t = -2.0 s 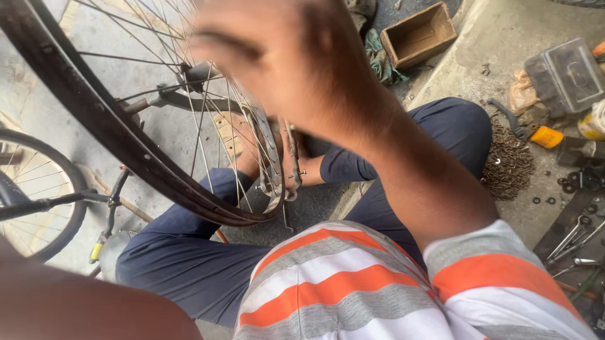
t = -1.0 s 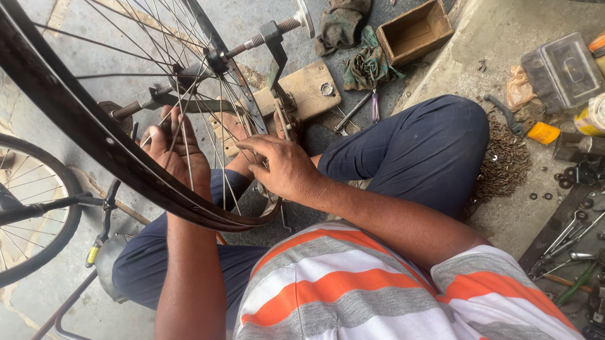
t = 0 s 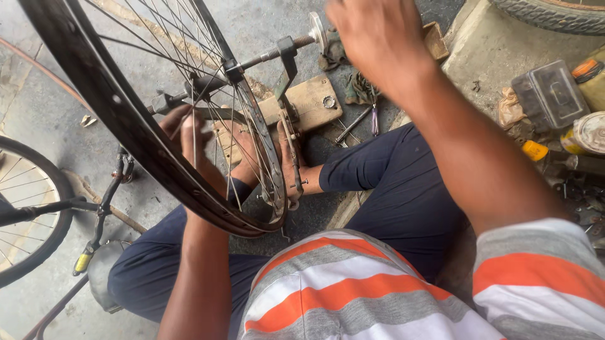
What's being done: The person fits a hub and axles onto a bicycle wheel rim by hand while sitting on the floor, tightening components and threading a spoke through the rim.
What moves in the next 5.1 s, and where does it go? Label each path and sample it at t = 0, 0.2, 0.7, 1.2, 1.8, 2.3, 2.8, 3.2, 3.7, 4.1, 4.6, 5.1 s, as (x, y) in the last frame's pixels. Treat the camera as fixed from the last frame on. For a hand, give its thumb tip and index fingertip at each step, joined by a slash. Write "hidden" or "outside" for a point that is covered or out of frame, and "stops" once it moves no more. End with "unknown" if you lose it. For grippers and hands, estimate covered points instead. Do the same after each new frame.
rusty spoked bicycle wheel rim with hub: (197, 87) (203, 90) (205, 93) (204, 94) (205, 98) (203, 98) (203, 98) (205, 99) (207, 99) (208, 98) (219, 90) (217, 93)
thin metal spoke: (195, 142) (186, 149) (220, 155) (239, 159) (241, 154) (245, 158) (253, 182) (255, 185) (259, 183) (258, 185) hidden hidden
left hand: (187, 122)/(188, 115) (166, 142)/(176, 116) (227, 169)/(214, 144) (260, 161)/(254, 151) (260, 151)/(260, 148) (260, 147)/(262, 146) (276, 211)/(269, 197) (286, 220)/(278, 202) (286, 215)/(278, 199) (286, 216)/(277, 198) (211, 217)/(196, 205) (206, 217)/(195, 205)
right hand: (354, 19)/(350, 19) (335, 154)/(328, 144) (275, 176)/(270, 166) (270, 172)/(266, 169) (271, 154)/(260, 159) (270, 159)/(267, 157) (268, 168)/(275, 174) (268, 167)/(273, 175) (269, 167)/(275, 175) (274, 173)/(277, 174) (385, 91)/(387, 94) (366, 120)/(371, 115)

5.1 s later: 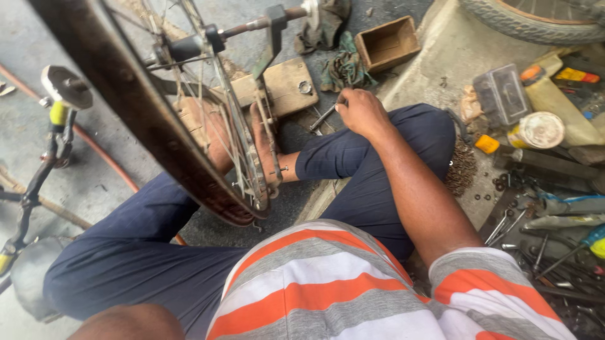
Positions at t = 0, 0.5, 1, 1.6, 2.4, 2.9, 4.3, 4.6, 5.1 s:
rusty spoked bicycle wheel rim with hub: (184, 55) (194, 49) (185, 56) (179, 60) (63, 70) (86, 67) (157, 80) (157, 83) (167, 81)
left hand: (166, 198)/(152, 185) (163, 198)/(153, 186) (170, 194)/(161, 186) (258, 195)/(258, 174) (137, 107)/(75, 14) (145, 68)/outside (166, 19)/outside (156, 19)/outside (155, 7)/outside
right hand: (338, 107)/(343, 103) (441, 60)/(440, 59) (453, 93)/(449, 90) (468, 72)/(468, 62) (82, 10)/outside outside (148, 41)/outside (131, 41)/outside (110, 45)/outside

